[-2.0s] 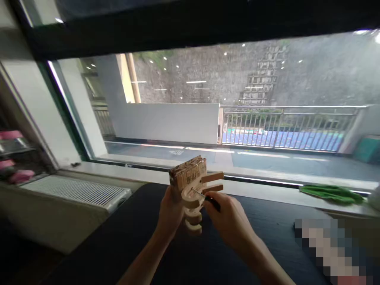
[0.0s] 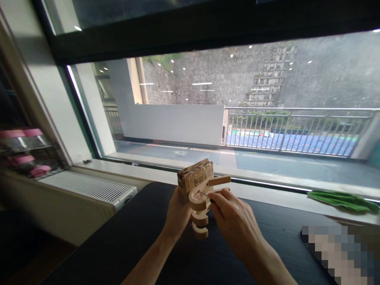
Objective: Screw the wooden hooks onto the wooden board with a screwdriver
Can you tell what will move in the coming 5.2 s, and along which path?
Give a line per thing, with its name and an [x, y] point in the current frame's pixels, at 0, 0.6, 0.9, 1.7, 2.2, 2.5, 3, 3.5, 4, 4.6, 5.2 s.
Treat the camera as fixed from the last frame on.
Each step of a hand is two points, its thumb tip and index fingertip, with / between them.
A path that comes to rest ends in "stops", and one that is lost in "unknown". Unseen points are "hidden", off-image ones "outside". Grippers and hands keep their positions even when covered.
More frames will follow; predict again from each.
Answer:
black-handled screwdriver: [211, 198] [212, 203] stops
right hand: [216, 204]/[208, 200] [217, 207]/[215, 207] [217, 205]/[215, 207] [217, 207]/[215, 206] [218, 214]/[213, 201] [220, 209]/[214, 203] [216, 206]/[215, 209] [220, 208]/[215, 202] [216, 207]/[216, 212] [221, 207]/[215, 203] [218, 205]/[216, 212]

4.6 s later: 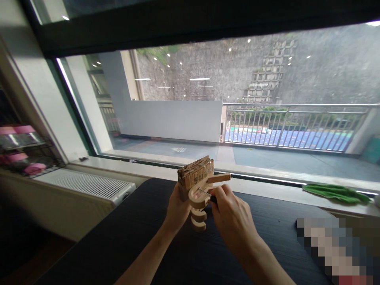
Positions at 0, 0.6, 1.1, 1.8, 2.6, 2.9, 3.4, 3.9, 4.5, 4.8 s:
right hand: [218, 201]/[212, 196] [215, 199]/[214, 205] [219, 202]/[213, 198] [216, 200]/[214, 207] [217, 201]/[213, 199] [214, 199]/[215, 205] [219, 203]/[214, 199] stops

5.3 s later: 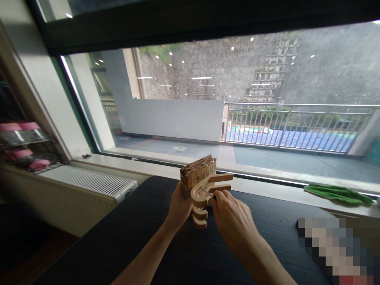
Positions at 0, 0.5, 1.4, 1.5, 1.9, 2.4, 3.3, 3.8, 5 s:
right hand: [217, 201]/[214, 204] [220, 203]/[214, 197] [218, 205]/[215, 195] [222, 204]/[216, 196] [218, 198]/[214, 198] [219, 208]/[214, 194] [217, 200]/[216, 203] [223, 204]/[217, 196] [218, 200]/[215, 196]

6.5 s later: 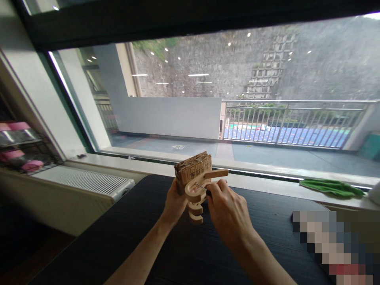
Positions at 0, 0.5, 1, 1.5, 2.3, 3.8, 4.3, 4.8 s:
right hand: [211, 195]/[209, 192] [211, 196]/[210, 195] [215, 197]/[210, 193] [215, 193]/[213, 201] [215, 196]/[212, 194] [212, 194]/[214, 198] [211, 197]/[207, 195] [211, 193]/[209, 203]

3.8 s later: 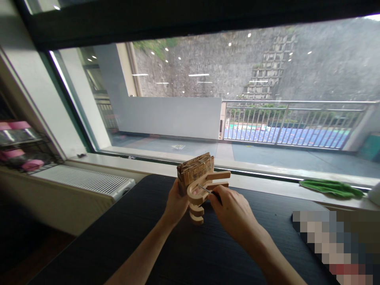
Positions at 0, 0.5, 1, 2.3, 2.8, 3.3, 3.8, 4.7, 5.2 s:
right hand: [214, 194]/[215, 198] [212, 198]/[208, 195] [212, 193]/[210, 203] [214, 191]/[214, 197] [220, 195]/[214, 189] [216, 192]/[216, 201] [218, 197]/[212, 193] [215, 199]/[212, 189] [215, 194]/[212, 194]

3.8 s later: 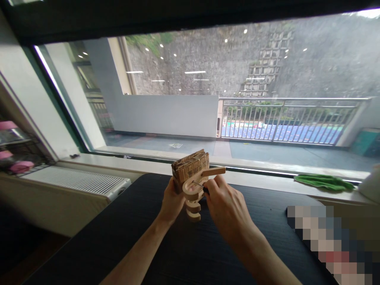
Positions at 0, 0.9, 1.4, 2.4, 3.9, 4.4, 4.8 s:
right hand: [212, 193]/[207, 190] [209, 195]/[207, 186] [210, 191]/[207, 190] [211, 191]/[208, 188] [210, 190]/[210, 197] [213, 190]/[211, 187] [211, 191]/[210, 188]

